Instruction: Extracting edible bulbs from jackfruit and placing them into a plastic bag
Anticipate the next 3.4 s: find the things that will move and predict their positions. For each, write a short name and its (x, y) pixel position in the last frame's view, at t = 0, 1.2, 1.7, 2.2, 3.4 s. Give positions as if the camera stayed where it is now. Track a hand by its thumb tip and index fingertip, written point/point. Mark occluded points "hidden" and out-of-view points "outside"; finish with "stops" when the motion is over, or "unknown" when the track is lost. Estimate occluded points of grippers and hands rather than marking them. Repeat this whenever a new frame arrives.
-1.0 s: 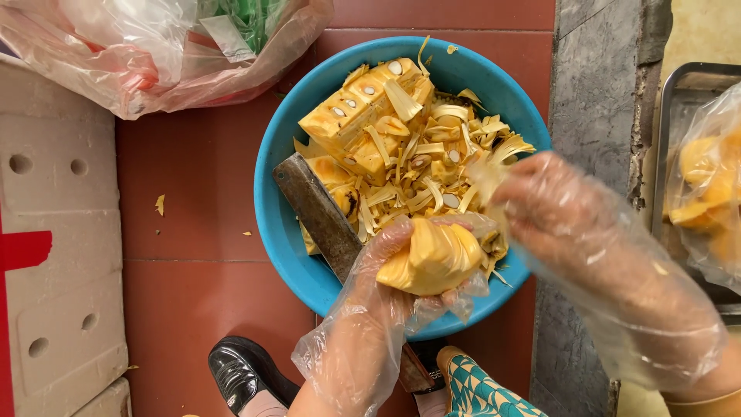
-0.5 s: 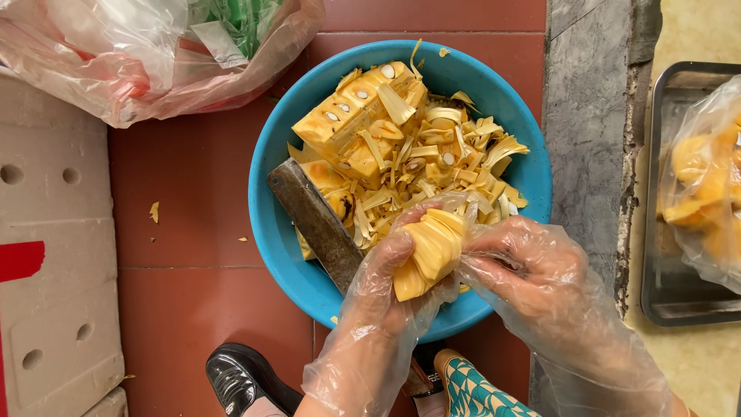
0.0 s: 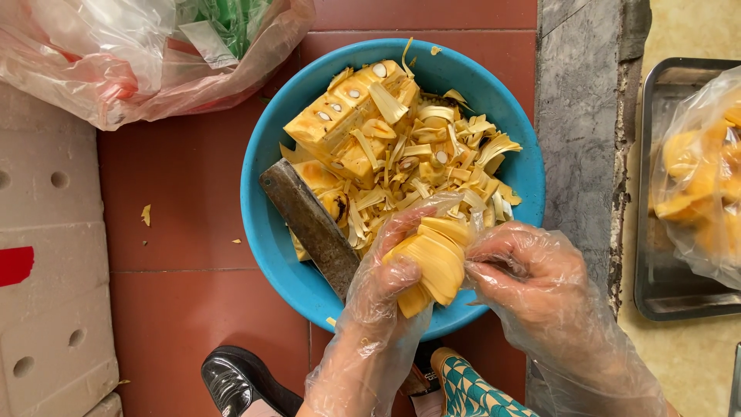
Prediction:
yellow jackfruit bulb piece: (430, 264) (421, 265) (431, 260) (414, 259) (380, 223)
left hand: (407, 268)/(433, 211) (398, 259)/(436, 219) (413, 259)/(428, 217) (387, 241)/(425, 222) (343, 209)/(405, 188)
right hand: (474, 274)/(472, 271) (521, 214)/(537, 217) (473, 249)/(479, 250) (507, 202)/(501, 194) (499, 263)/(498, 184)

